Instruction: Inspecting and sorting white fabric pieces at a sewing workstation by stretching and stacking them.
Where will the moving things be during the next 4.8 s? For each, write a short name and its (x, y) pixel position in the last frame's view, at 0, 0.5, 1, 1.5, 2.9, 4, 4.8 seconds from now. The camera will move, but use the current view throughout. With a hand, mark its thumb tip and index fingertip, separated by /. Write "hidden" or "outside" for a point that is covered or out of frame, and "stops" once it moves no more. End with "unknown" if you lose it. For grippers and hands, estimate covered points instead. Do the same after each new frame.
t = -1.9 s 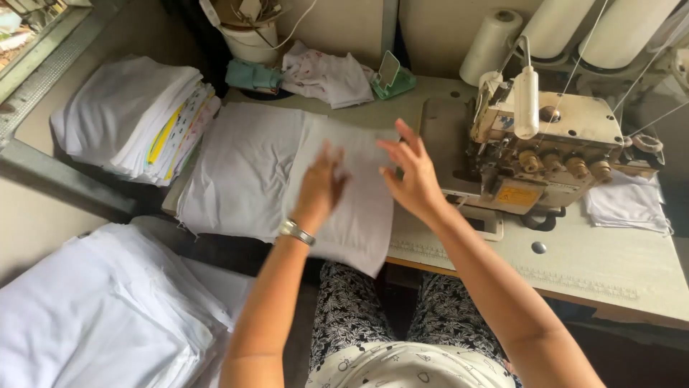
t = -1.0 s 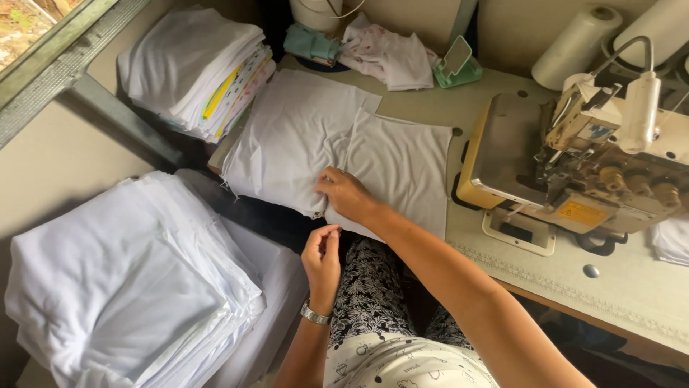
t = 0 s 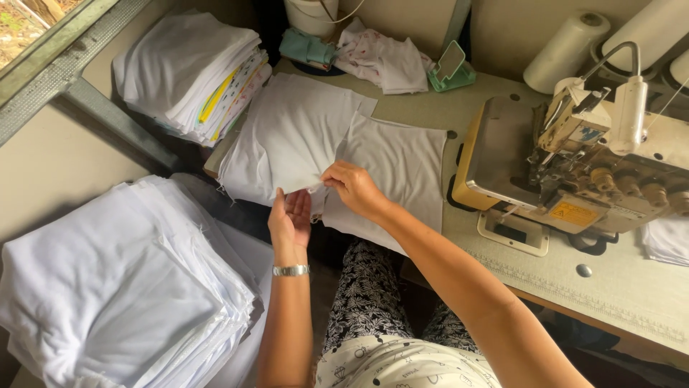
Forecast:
white fabric piece: (301, 140) (342, 140) (409, 183) (432, 188) (488, 206) (494, 196) (494, 186)
left hand: (279, 186)/(288, 191) (368, 148)/(362, 156) (439, 201)/(434, 207) (380, 145)/(399, 150) (507, 157)/(510, 156) (538, 200)/(534, 154) (474, 171)/(475, 163)
right hand: (323, 181)/(324, 186) (419, 172)/(416, 162) (453, 193)/(451, 184) (479, 204)/(474, 210) (517, 224)/(540, 189) (538, 210)/(574, 187) (518, 215)/(547, 207)

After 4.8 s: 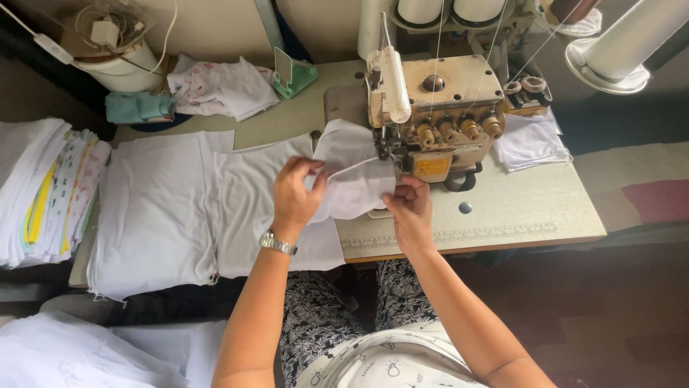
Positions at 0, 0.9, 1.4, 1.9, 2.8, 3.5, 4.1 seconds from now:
white fabric piece: (342, 183) (304, 181) (294, 184) (312, 180) (317, 187) (322, 187) (327, 187)
left hand: (328, 172)/(325, 166) (210, 197)/(222, 189) (222, 156)/(225, 131) (242, 196)/(256, 162) (257, 165)/(246, 180) (258, 168)/(252, 180) (262, 171)/(257, 180)
right hand: (383, 195)/(403, 177) (380, 194)/(386, 196) (385, 192)/(385, 195) (377, 199)/(384, 195) (379, 212)/(381, 210) stops

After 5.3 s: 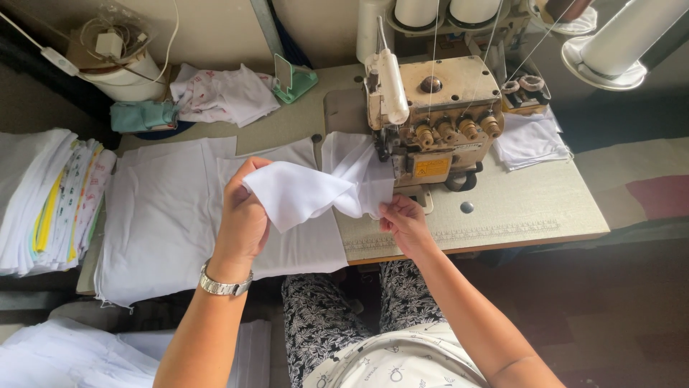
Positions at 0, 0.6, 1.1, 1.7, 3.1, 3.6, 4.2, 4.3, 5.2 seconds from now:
white fabric piece: (325, 185) (328, 188) (329, 191) (332, 188) (334, 195) (337, 194) stops
left hand: (273, 185)/(283, 177) (278, 196)/(282, 184) (274, 221)/(279, 187) (280, 208)/(273, 186) (271, 192)/(272, 195) (277, 197)/(280, 198) (283, 203)/(287, 205) (283, 203)/(287, 205) (289, 213)/(290, 214)

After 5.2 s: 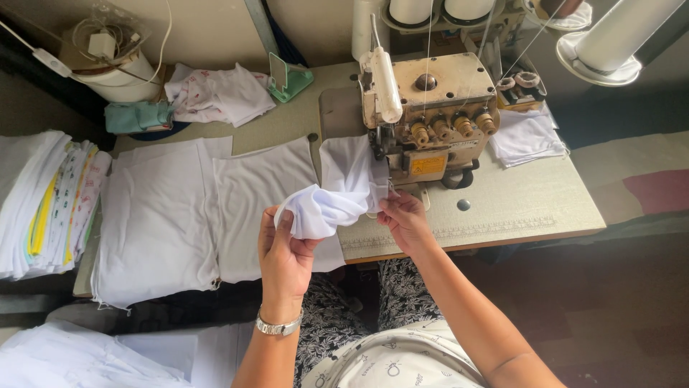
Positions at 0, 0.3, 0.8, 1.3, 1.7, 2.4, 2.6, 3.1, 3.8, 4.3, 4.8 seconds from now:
white fabric piece: (336, 194) (336, 194) (335, 195) (335, 195) (335, 195) (320, 188) (319, 189) (314, 206) (383, 267) (411, 240) (411, 232)
left hand: (284, 214)/(285, 215) (285, 215)/(286, 217) (281, 219)/(283, 220) (281, 222)/(282, 223) (282, 225)/(283, 225) (275, 230)/(277, 230) (277, 231)/(276, 232) (279, 254)/(271, 240) (387, 324)/(405, 309) (419, 299)/(431, 281) (393, 219)/(364, 175)
right hand: (379, 201)/(384, 198) (383, 199)/(383, 197) (387, 191)/(388, 190) (387, 189)/(392, 184) (379, 197)/(382, 191) (361, 197)/(353, 165) (360, 191)/(351, 162) (353, 193)/(345, 163) (369, 192)/(365, 178) (400, 162)/(394, 159) (412, 185)/(409, 180)

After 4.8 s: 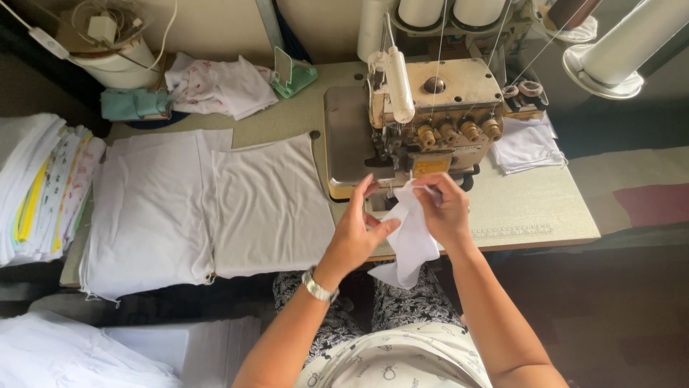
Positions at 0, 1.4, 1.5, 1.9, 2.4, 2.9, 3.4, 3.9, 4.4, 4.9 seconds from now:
white fabric piece: (411, 235) (347, 252) (345, 241) (342, 245) (343, 259) (267, 330) (251, 232) (249, 203) stops
left hand: (396, 221)/(368, 176) (278, 236)/(243, 250) (274, 243)/(255, 243) (249, 246)/(252, 249) (221, 311)/(219, 307) outside (228, 194)/(213, 168) (263, 255)/(266, 251) (203, 297)/(209, 291) (135, 276)/(148, 268)
right hand: (415, 188)/(412, 183) (432, 215)/(430, 202) (434, 212)/(433, 200) (445, 201)/(443, 202) (475, 201)/(468, 197) (410, 242)/(408, 251) (280, 176)/(265, 156) (216, 233)/(207, 224) (193, 253)/(181, 241) (182, 221)/(180, 212)

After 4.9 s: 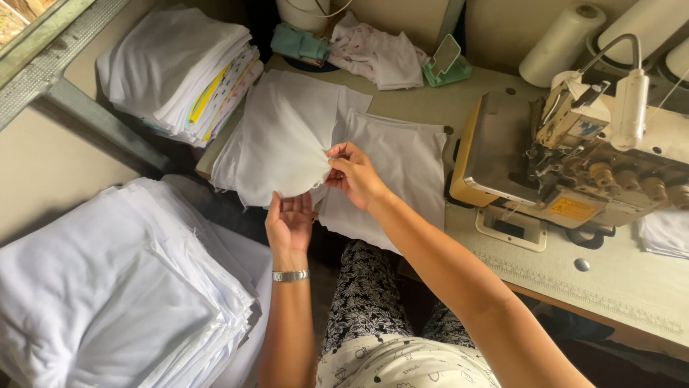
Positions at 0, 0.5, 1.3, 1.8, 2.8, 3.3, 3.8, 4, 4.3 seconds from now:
white fabric piece: (289, 145) (301, 133) (381, 177) (440, 241) (482, 212) (467, 208) (467, 199) (472, 198) (473, 193)
left hand: (272, 191)/(281, 188) (311, 143)/(305, 148) (449, 229)/(432, 229) (389, 175)/(420, 194) (553, 128)/(545, 143) (504, 151)/(509, 148) (524, 216)/(526, 195) (531, 208)/(530, 176) (533, 204)/(534, 159)
right hand: (328, 161)/(328, 153) (402, 200)/(402, 187) (440, 214)/(440, 207) (509, 229)/(506, 239) (503, 254)/(487, 234) (515, 219)/(544, 187) (529, 218)/(553, 192) (530, 212)/(556, 188) (534, 213)/(561, 190)

